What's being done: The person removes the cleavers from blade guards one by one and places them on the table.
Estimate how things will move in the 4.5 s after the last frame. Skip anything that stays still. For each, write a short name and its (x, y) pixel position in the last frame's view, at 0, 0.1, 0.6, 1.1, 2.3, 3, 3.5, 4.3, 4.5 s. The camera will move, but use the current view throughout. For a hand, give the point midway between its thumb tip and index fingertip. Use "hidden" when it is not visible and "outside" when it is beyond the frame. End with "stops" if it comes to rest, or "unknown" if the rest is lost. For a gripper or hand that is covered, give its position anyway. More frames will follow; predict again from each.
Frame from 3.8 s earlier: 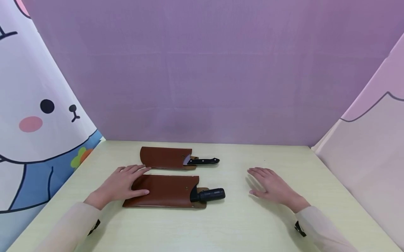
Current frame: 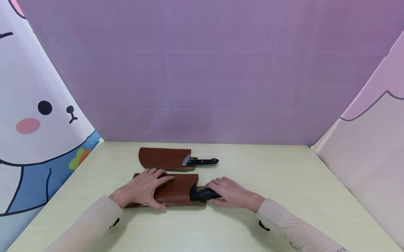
black-bladed cleaver: (199, 195) (199, 195) (198, 192) (198, 192) (199, 190) (202, 189) (205, 189) (208, 189) (209, 189)
right hand: (206, 196) (207, 195) (208, 193) (208, 193) (214, 193) (220, 193) (225, 194) (230, 194) (232, 194)

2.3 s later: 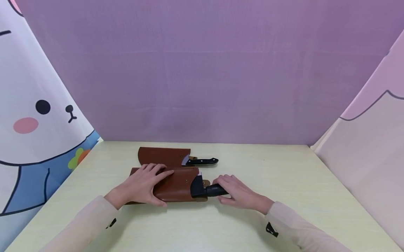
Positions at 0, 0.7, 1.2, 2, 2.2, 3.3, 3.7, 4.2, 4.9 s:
black-bladed cleaver: (199, 190) (202, 189) (204, 189) (208, 189) (208, 188) (214, 188) (216, 189) (219, 189) (222, 188)
rectangular brown leather blade guard: (164, 185) (162, 186) (160, 187) (158, 187) (158, 187) (156, 187) (154, 187) stops
left hand: (169, 188) (166, 188) (164, 190) (163, 190) (162, 190) (161, 190) (159, 190) stops
right hand: (213, 193) (219, 193) (224, 194) (230, 194) (232, 194) (240, 194) (243, 194) (247, 194) (252, 195)

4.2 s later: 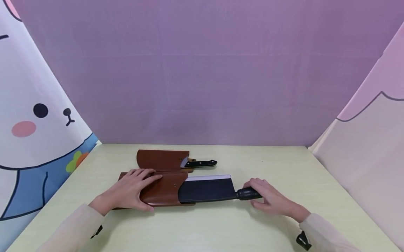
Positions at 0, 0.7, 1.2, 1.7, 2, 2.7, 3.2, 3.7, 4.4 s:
black-bladed cleaver: (218, 190) (221, 190) (225, 190) (231, 188) (236, 189) (243, 192) stops
right hand: (246, 196) (250, 197) (254, 197) (261, 195) (266, 197) (273, 199) stops

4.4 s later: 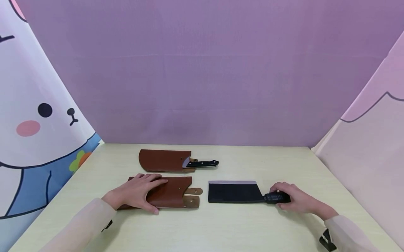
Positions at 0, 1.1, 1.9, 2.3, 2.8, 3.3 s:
left hand: (162, 195) (161, 183) (162, 173) (165, 166) (168, 161) (170, 160)
right hand: (273, 200) (265, 189) (240, 175) (230, 168) (216, 163) (208, 163)

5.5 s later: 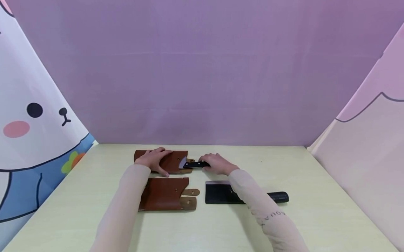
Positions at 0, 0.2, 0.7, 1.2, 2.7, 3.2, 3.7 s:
right hand: (199, 165) (199, 166) (200, 165) (201, 163) (205, 165) stops

